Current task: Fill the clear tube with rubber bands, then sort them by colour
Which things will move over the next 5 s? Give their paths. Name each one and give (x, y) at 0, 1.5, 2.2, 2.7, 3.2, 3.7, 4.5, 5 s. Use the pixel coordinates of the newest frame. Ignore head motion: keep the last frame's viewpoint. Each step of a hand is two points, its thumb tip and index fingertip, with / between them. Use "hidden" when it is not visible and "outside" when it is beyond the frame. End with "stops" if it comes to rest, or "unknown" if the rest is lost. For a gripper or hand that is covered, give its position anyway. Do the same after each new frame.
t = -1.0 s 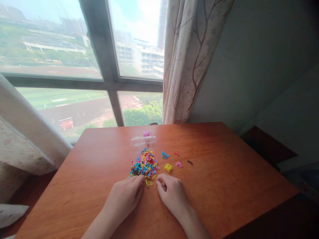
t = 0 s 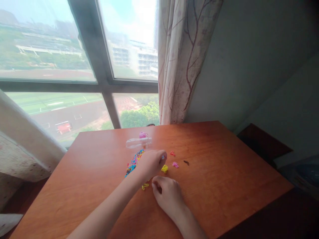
yellow rubber band: hidden hidden hidden (147, 181) (152, 179) (165, 169) hidden hidden
left hand: (162, 158)/(164, 160) (134, 179)/(136, 181) (133, 179)/(135, 182) (134, 180)/(136, 181) (134, 180)/(136, 182) (133, 179)/(135, 181) (122, 188)/(125, 190) (132, 187)/(134, 191)
right hand: (157, 184)/(154, 187) (146, 192)/(148, 193) (150, 186)/(148, 188) (149, 186)/(148, 189) (158, 180)/(157, 184) (167, 171)/(167, 174) (158, 182)/(155, 186) (154, 180)/(150, 179)

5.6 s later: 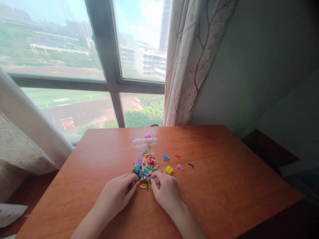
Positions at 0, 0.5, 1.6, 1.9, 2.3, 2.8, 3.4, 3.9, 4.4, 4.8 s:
blue rubber band: (149, 178) (150, 178) (167, 155) (167, 156) hidden hidden hidden hidden hidden hidden
black rubber band: hidden hidden hidden hidden (144, 179) (149, 181) (192, 166) stops
left hand: (137, 183)/(139, 187) (139, 183)/(141, 182) (140, 182)/(144, 183) (139, 181)/(146, 182) (142, 181)/(144, 181) (145, 185)/(148, 186) (144, 183)/(147, 184) (141, 182)/(143, 183) (137, 188)/(140, 191) (139, 188)/(141, 191)
right hand: (155, 180)/(152, 181) (154, 180)/(152, 182) (171, 156)/(169, 157) (171, 156)/(168, 156) (162, 171)/(159, 172) (153, 184)/(149, 185) (193, 168)/(192, 171) (194, 168)/(192, 171) (159, 182)/(157, 185) (156, 188)/(154, 189)

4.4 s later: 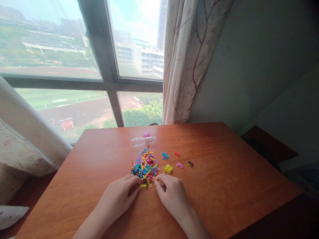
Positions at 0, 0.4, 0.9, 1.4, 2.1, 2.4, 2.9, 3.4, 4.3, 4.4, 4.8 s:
yellow rubber band: (143, 186) (143, 184) (148, 181) (168, 168) hidden hidden hidden hidden hidden hidden hidden
yellow rubber band: (150, 185) (150, 185) (149, 186) (151, 184) (155, 182) (167, 173) hidden hidden hidden hidden hidden
left hand: (137, 187)/(140, 191) (138, 187)/(140, 190) (145, 181)/(146, 184) (162, 168)/(165, 170) (141, 180)/(144, 183) (138, 182)/(142, 184) (138, 182)/(141, 184) (137, 183)/(141, 184) (137, 182)/(140, 184) (137, 183)/(141, 184) (145, 190)/(151, 187)
right hand: (159, 181)/(156, 185) (155, 187)/(153, 189) (155, 188)/(153, 190) (156, 187)/(155, 190) (161, 185)/(158, 188) (171, 175)/(168, 178) (162, 177)/(160, 170) (162, 172)/(161, 173) (156, 184)/(154, 185) (158, 186)/(156, 187) (155, 189)/(152, 191)

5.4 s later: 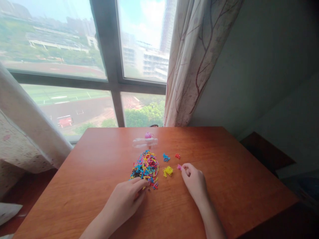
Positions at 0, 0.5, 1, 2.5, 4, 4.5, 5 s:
red rubber band: (157, 185) (157, 185) (156, 187) (168, 177) (177, 157) hidden hidden
blue rubber band: (155, 188) (155, 188) hidden (150, 183) (151, 181) (158, 163) (167, 157)
pink rubber band: hidden hidden hidden (149, 186) (150, 184) (159, 166) hidden
left hand: (143, 190)/(149, 190) (140, 187)/(147, 188) (141, 189)/(147, 191) (145, 187)/(149, 188) (148, 184)/(149, 187) (157, 165)/(158, 166) (163, 155)/(164, 157)
right hand: (182, 168)/(182, 172) (183, 168)/(182, 170) (159, 191)/(156, 190) (169, 178)/(167, 182) (182, 165)/(177, 161) (173, 174)/(166, 172) (171, 176)/(164, 175)

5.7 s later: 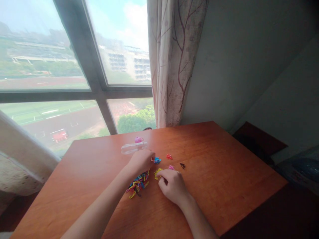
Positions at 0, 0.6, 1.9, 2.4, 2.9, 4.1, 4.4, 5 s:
pink rubber band: hidden hidden (149, 162) (155, 179) (166, 177) hidden hidden hidden
left hand: (151, 161)/(153, 162) (151, 156)/(153, 157) (146, 161)/(147, 164) (150, 179)/(151, 182) (141, 186)/(144, 188) (120, 184)/(123, 184) (123, 187)/(126, 188) (123, 187)/(127, 189)
right hand: (163, 178)/(156, 179) (166, 172)/(160, 171) (156, 161)/(155, 162) (157, 179)/(155, 183) (168, 180)/(166, 184) (165, 184)/(160, 184) (148, 191)/(147, 188) (155, 177)/(153, 176)

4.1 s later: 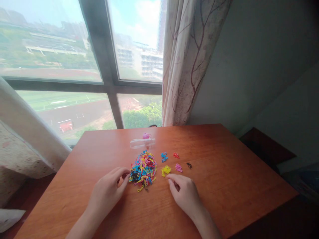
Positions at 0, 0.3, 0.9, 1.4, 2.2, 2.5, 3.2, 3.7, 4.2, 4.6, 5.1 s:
yellow rubber band: hidden hidden (154, 180) (155, 181) (155, 182) (165, 173) hidden hidden hidden hidden hidden
blue rubber band: hidden hidden hidden hidden (153, 180) (153, 180) (153, 178) (154, 179) (165, 159) (165, 156) hidden
left hand: (129, 176)/(131, 176) (131, 179)/(134, 180) (132, 180)/(134, 182) (131, 180)/(133, 182) (133, 186)/(136, 187) (136, 186)/(139, 189) (135, 187)/(138, 190) (135, 188)/(140, 190) (135, 188)/(140, 189) (135, 189)/(139, 190) (134, 193)/(136, 196)
right hand: (172, 180)/(166, 180) (154, 186)/(153, 182) (162, 173)/(159, 172) (157, 172)/(156, 170) (159, 182)/(157, 184) (167, 176)/(166, 178) (158, 181)/(156, 180) (159, 181)/(156, 182) (168, 161)/(166, 161) (168, 155)/(167, 155) (159, 174)/(155, 177)

